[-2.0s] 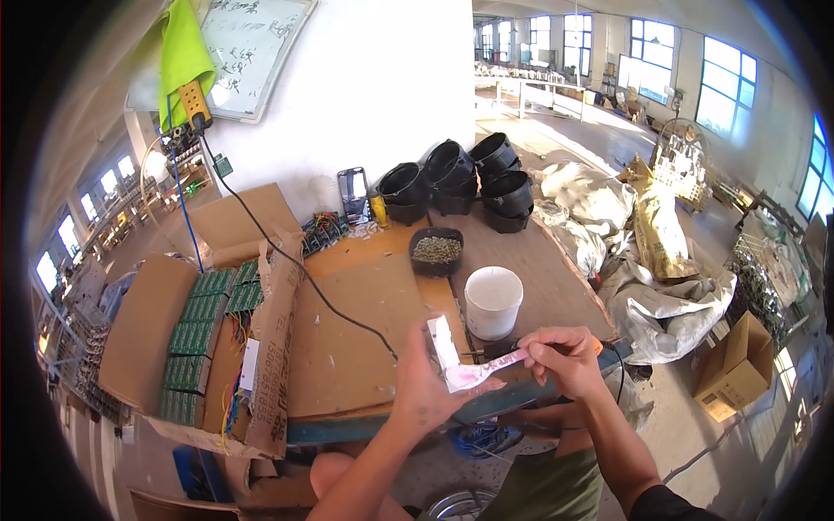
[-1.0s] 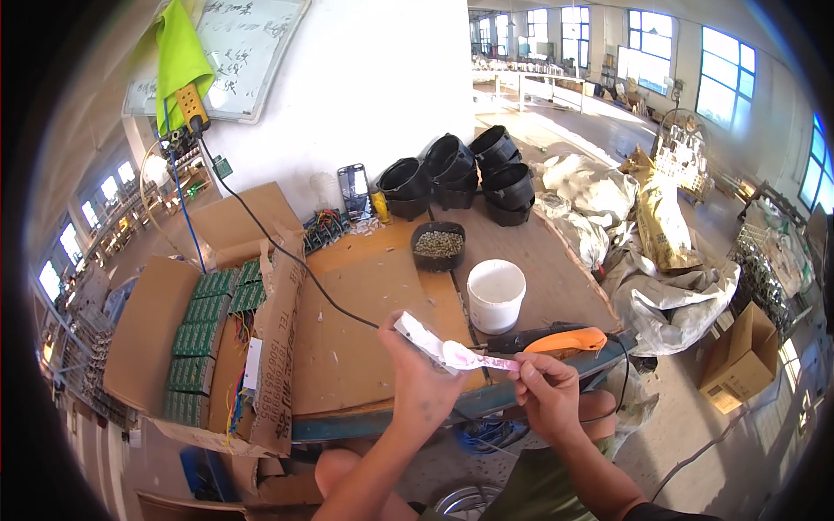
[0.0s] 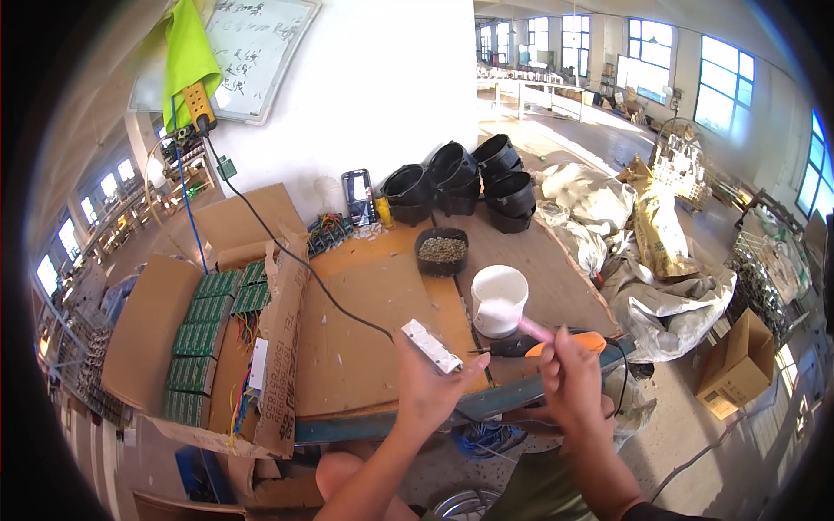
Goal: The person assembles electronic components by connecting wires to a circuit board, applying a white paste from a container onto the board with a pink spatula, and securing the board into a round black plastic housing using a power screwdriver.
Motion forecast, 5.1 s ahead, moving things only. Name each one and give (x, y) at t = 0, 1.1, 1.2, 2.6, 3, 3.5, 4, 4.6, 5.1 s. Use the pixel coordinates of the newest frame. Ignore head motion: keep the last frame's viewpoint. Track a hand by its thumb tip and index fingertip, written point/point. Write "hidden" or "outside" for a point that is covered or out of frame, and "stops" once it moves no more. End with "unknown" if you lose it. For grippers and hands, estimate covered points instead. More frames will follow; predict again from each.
green circuit board with metal bar and wires: (431, 346) hidden hidden (379, 346) (360, 361) (357, 346) (351, 374) (466, 416) (548, 374)
pink spatula: (524, 324) hidden hidden (518, 296) stops
round black plastic housing: hidden hidden hidden hidden hidden (618, 427) (482, 375) (505, 370) (481, 379)
left hand: (473, 360)/(431, 333) (375, 360)/(349, 330) (376, 361)/(352, 331) (410, 373)/(379, 329) (395, 386)/(362, 341) (395, 370)/(362, 327) (400, 391)/(359, 345) (505, 476)/(494, 363) (492, 422)/(435, 360)
right hand: (562, 333)/(543, 341) (579, 439)/(581, 440) (578, 440)/(580, 441) (601, 430)/(599, 432) (610, 426)/(603, 426) (627, 421)/(618, 415) (519, 401)/(514, 389) (486, 403)/(470, 435) (577, 329)/(559, 340)

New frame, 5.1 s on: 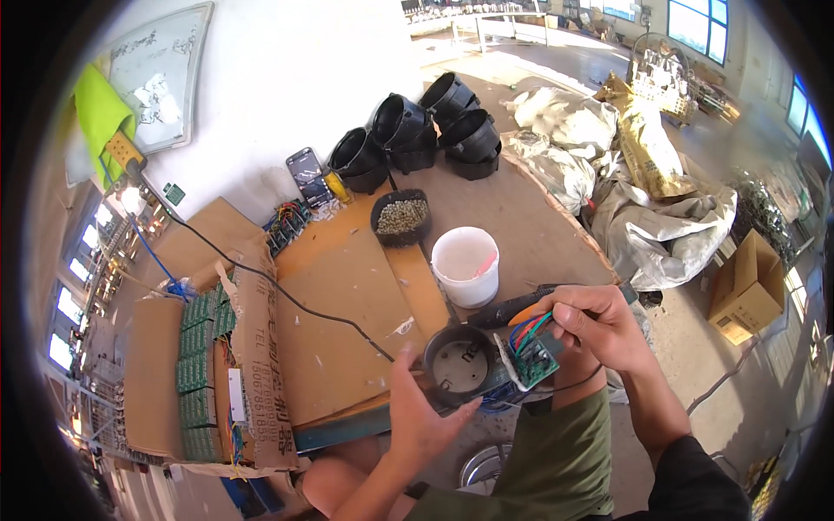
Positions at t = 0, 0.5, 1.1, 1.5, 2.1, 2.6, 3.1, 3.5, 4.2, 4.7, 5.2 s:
green circuit board with metal bar and wires: (528, 361) (520, 348) (454, 358) (454, 355) (462, 355) (458, 346) stops
round black plastic housing: (460, 363) (465, 365) (452, 357) (451, 356) (451, 358) (457, 343) stops
orange and black power screwdriver: (524, 307) (524, 307) (524, 307) (524, 307) (524, 307) (524, 307) (548, 283) (666, 278) (580, 336) (594, 354) (549, 274)
left hand: (481, 405)/(407, 350) (480, 412)/(431, 329) (485, 384)/(407, 340) (482, 384)/(408, 339) (488, 379)/(407, 349) (424, 347)/(351, 314) (406, 213)/(407, 208) (409, 198)/(399, 198) (401, 381)/(419, 383) (417, 374)/(435, 375) (395, 354)/(399, 342)
right hand: (557, 306)/(538, 318) (548, 293)/(532, 304) (461, 328)/(452, 326) (451, 329)/(446, 327) (449, 344)/(441, 340) (551, 290)/(545, 314) (557, 262)/(550, 289) (687, 266)/(674, 241) (599, 317)/(592, 271) (626, 354)/(623, 309) (615, 265)/(600, 223)

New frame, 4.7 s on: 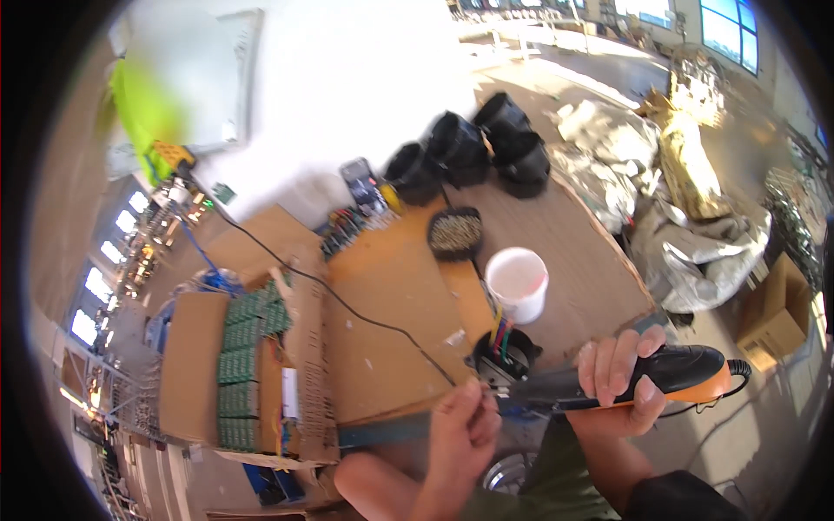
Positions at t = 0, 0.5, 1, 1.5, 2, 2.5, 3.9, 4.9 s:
green circuit board with metal bar and wires: (502, 361) (502, 361) (503, 359) (496, 358) (493, 354) (492, 352) (484, 349) (448, 366)
orange and black power screwdriver: (623, 380) (594, 314) (568, 295) (555, 323) (539, 331) (550, 334) (545, 341) (574, 331)
left hand: (466, 387)/(483, 388) (446, 367)/(449, 356) (525, 402)/(471, 337) (519, 398)/(477, 355) (518, 397)/(493, 366) (517, 394)/(499, 377) (515, 397)/(499, 377) (419, 367)/(418, 358)
right hand: (649, 383)/(651, 344) (647, 309)/(638, 269) (556, 326)/(562, 288) (506, 362)/(506, 330) (489, 366)/(484, 337) (497, 364)/(494, 343) (493, 368)/(489, 344) (561, 334)/(565, 286)

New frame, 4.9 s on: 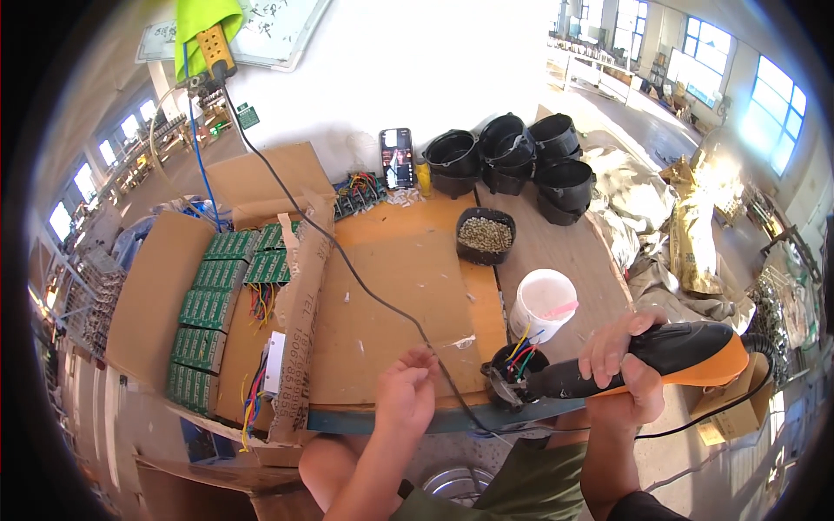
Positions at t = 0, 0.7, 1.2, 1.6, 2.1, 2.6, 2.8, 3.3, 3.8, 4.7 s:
green circuit board with metal bar and wires: (513, 382) (513, 382) (513, 382) (513, 382) (513, 382) hidden hidden hidden hidden (530, 363)
round black plastic housing: (516, 375) (516, 375) (516, 375) (516, 375) (515, 375) (505, 391) (506, 393) (504, 389) (505, 389) (509, 384)
orange and black power screwdriver: (645, 361) (628, 368) (620, 370) (608, 385) (605, 339) (539, 340) (524, 335) (533, 323) (533, 319) (597, 374)
left hand: (423, 361)/(424, 352) (461, 371)/(472, 389) (474, 380)/(482, 384) (462, 369)/(477, 382) (530, 419)/(478, 350) (530, 409)/(492, 357) (529, 411)/(494, 359) (528, 408)/(489, 362) (528, 407)/(489, 358) (526, 410)/(489, 366)
right hand: (628, 362)/(638, 319) (630, 362)/(639, 323) (627, 363)/(632, 329) (624, 392)/(633, 354) (532, 349)/(548, 314) (487, 355)/(493, 333) (480, 354)/(483, 330) (489, 343)/(499, 320) (487, 343)/(499, 311) (539, 386)/(540, 360)

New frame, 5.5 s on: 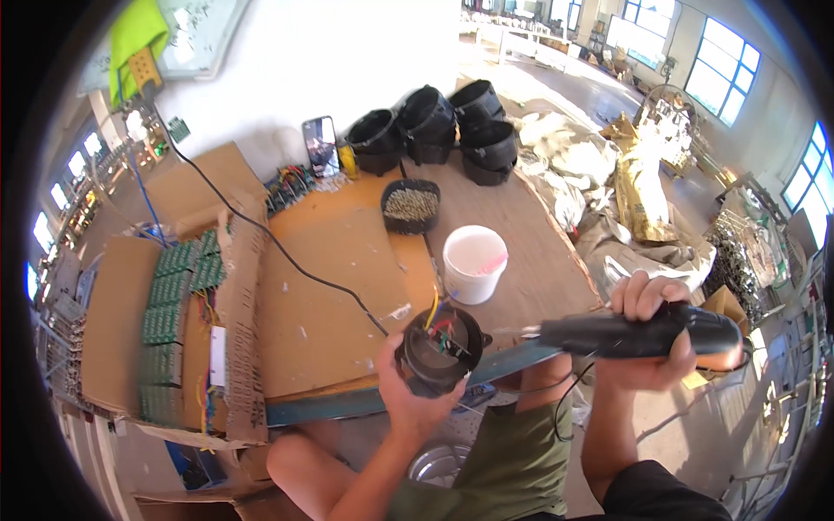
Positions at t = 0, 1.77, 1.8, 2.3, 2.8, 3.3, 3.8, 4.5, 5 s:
green circuit board with metal bar and wires: (446, 343) (378, 430) (387, 430) (375, 439) (260, 510) (232, 504) outside (264, 511) (253, 498)
round black plastic housing: (440, 349) (375, 400) (382, 401) (368, 405) (278, 497) (251, 491) (251, 494) (285, 484) (255, 490)
orange and black power screwdriver: (632, 335) (509, 288) stops
left hand: (465, 378)/(403, 335) (406, 413)/(343, 413) (406, 412)/(343, 413) (401, 413)/(323, 415) (325, 496)/(245, 490) (300, 494)/(231, 492) (301, 475)/(229, 509) (340, 476)/(255, 498) (296, 483)/(226, 498)
right hand: (679, 340)/(659, 291) (415, 402)/(418, 407) (414, 401)/(417, 407) (450, 385)/(423, 377) (283, 337)/(306, 331) (315, 357)/(326, 304) (305, 461)/(314, 457) (354, 473)/(340, 440) (319, 370)/(327, 303)

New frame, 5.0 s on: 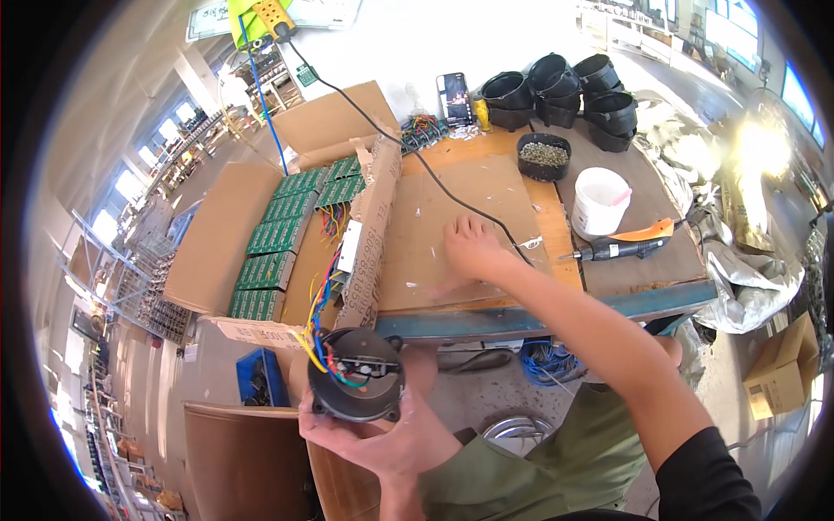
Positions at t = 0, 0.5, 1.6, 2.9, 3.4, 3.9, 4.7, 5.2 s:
green circuit board with metal bar and wires: (360, 369) (324, 403) hidden hidden hidden hidden hidden hidden
round black plastic housing: (356, 375) (321, 410) hidden hidden hidden hidden hidden hidden
green circuit board with metal bar and wires: (348, 247) (348, 247) (348, 247) (348, 247) (348, 247) (348, 247) (348, 247) (366, 256)
left hand: (396, 387)/(311, 389) (368, 417)/(288, 420) (370, 520)/(342, 518) (271, 436)/(249, 436) (269, 433)/(248, 434) (276, 351)/(259, 338) (301, 258)/(310, 252) (323, 271)/(335, 285)
right hand: (438, 295)/(457, 234) (469, 268)/(464, 236) (699, 511)/(709, 483) unknown

